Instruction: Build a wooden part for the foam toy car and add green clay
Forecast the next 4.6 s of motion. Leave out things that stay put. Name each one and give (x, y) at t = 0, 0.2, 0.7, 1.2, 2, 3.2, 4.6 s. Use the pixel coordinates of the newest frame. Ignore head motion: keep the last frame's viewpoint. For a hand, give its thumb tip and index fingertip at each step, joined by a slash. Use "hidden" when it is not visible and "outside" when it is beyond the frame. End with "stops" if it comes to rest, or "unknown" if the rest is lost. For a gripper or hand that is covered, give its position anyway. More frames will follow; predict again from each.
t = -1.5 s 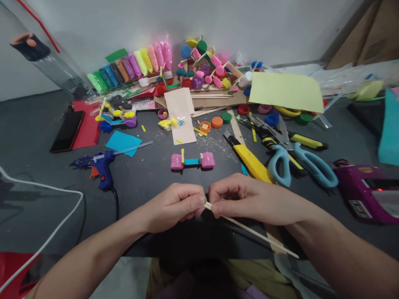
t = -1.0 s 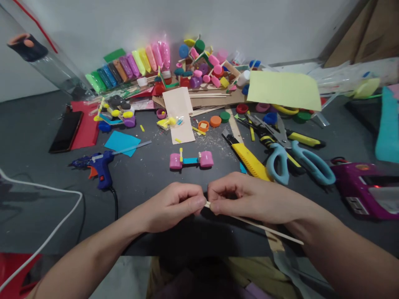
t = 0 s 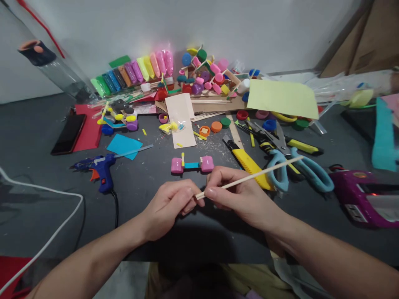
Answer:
long wooden stick: (249, 177) (249, 176) (245, 175) (217, 160) (207, 148) (198, 144) (196, 134)
short wooden stick piece: (199, 196) (203, 198) (199, 195) (197, 192) (190, 187) (184, 179) (180, 181)
light blue scissors: (288, 158) (288, 158) (288, 158) (288, 158) (285, 158) hidden (279, 104)
black and yellow snips: (269, 144) (269, 144) (269, 144) (269, 144) (269, 144) (269, 144) (275, 156)
left hand: (195, 186)/(199, 207) (203, 194)/(202, 211) (207, 210)/(206, 224) (203, 195)/(201, 212) (193, 190)/(195, 204) (190, 181)/(193, 194) (185, 185)/(190, 203)
right hand: (199, 194)/(212, 196) (202, 196)/(215, 197) (198, 212)/(214, 208) (256, 150)/(254, 153) (292, 170)/(304, 176) unknown

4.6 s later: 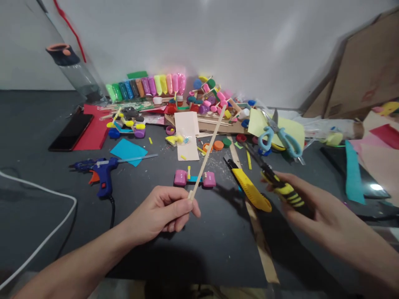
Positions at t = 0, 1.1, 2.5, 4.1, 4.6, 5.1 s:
long wooden stick: (209, 152) (205, 157) (212, 160) (216, 167) (212, 174) (207, 181)
short wooden stick piece: (190, 194) (190, 192) (191, 192) (179, 183) (188, 194) (189, 186)
black and yellow snips: (276, 180) (227, 204) (230, 206) (240, 199) (241, 204) (241, 209)
left hand: (197, 199)/(197, 217) (195, 194)/(198, 214) (196, 193)/(191, 215) (175, 185)/(175, 204) (186, 195)/(196, 197) (185, 191)/(195, 193)
right hand: (279, 203)/(262, 177) (235, 221)/(219, 196) (235, 221)/(221, 196) (249, 217)/(241, 193) unknown

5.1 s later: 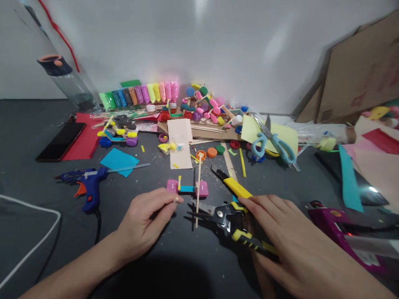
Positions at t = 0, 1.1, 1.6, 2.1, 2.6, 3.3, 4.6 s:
long wooden stick: (198, 191) (193, 205) stops
short wooden stick piece: (177, 199) (181, 205) (175, 199) (183, 213) (178, 205) (175, 197) (176, 221)
short wooden stick piece: hidden hidden hidden hidden hidden (188, 157) (171, 220)
black and yellow snips: (233, 222) (256, 233) (266, 195) (261, 183) (284, 192) stops
left hand: (173, 203)/(183, 205) (178, 207)/(185, 217) (177, 205)/(176, 218) (186, 215)/(183, 226) (180, 208)/(187, 222) (178, 199)/(189, 211) (181, 223)/(186, 252)
right hand: (257, 239)/(240, 207) (280, 262)/(263, 221) (271, 212)/(273, 188) (264, 190)/(268, 175) (206, 150)/(208, 154) (187, 157)/(191, 162) (167, 220)/(173, 222)

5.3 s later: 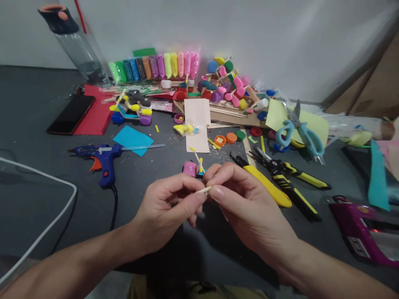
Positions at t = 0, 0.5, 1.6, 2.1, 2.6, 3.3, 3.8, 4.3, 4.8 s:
short wooden stick piece: (203, 191) (205, 190) (205, 190) (207, 192) (206, 192) (203, 190) (206, 194) (229, 202) hidden
short wooden stick piece: (207, 189) (207, 188) (207, 188) (208, 191) (208, 191) (204, 189) (208, 195) (231, 202) hidden
black and yellow snips: (279, 170) (279, 170) (279, 170) (279, 170) (279, 170) (279, 170) (280, 172) (307, 178) (271, 199)
left hand: (206, 193)/(206, 200) (207, 190)/(209, 203) (211, 190)/(213, 210) (211, 196)/(211, 213) (211, 197)/(212, 218) (209, 194)/(212, 201) (212, 197)/(212, 203) (236, 203)/(235, 212) (249, 195)/(238, 207)
right hand: (209, 185)/(217, 194) (204, 186)/(210, 191) (203, 194)/(209, 191) (207, 179)/(215, 195) (205, 190)/(213, 200) (204, 187)/(209, 196) (283, 184)/(291, 171) (307, 192)/(308, 169) (271, 209)/(257, 185)

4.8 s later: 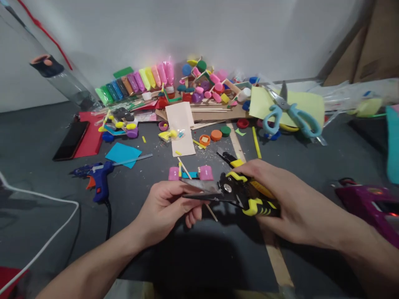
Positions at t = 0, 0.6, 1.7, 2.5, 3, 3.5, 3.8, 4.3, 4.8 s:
black and yellow snips: (240, 194) (235, 199) (236, 200) (239, 204) (240, 203) (242, 203) (241, 203) (241, 206) (242, 207)
left hand: (209, 194)/(207, 207) (201, 194)/(203, 210) (201, 193)/(202, 208) (200, 200)/(204, 213) (198, 197)/(203, 214) (202, 196)/(203, 216) (199, 194)/(201, 213) (200, 198)/(205, 219) (200, 198)/(205, 218)
right hand: (252, 203)/(232, 181) (251, 210)/(229, 187) (249, 210)/(234, 193) (253, 215)/(240, 201) (249, 211)/(237, 197) (256, 211)/(246, 201) (246, 213)/(238, 200) (253, 220)/(236, 200) (252, 221)/(238, 204)

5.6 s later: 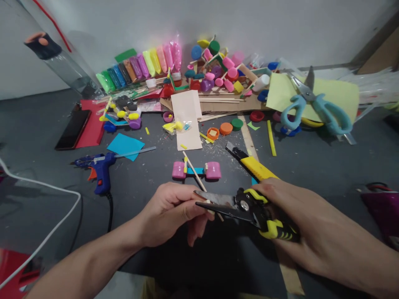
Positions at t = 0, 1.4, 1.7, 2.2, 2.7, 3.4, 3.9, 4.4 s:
short wooden stick piece: hidden (209, 207) (207, 208) (207, 203) (204, 198) (203, 200) (203, 200) (204, 193)
short wooden stick piece: hidden (210, 207) (208, 208) (208, 203) (205, 198) (205, 200) (205, 201) (205, 193)
black and yellow snips: (256, 210) (257, 209) (258, 209) (259, 208) (259, 206) (256, 209) (264, 196) (286, 165)
left hand: (210, 202)/(210, 225) (212, 202)/(208, 222) (210, 203)/(208, 221) (212, 201)/(206, 222) (210, 201)/(206, 210) (211, 197)/(211, 214) (211, 201)/(214, 206) (207, 194)/(212, 203)
right hand: (267, 221)/(253, 205) (270, 217)/(261, 207) (271, 220)/(259, 208) (275, 215)/(266, 209) (269, 214)/(259, 202) (267, 220)/(255, 207) (265, 204)/(259, 191) (288, 180)/(297, 166)

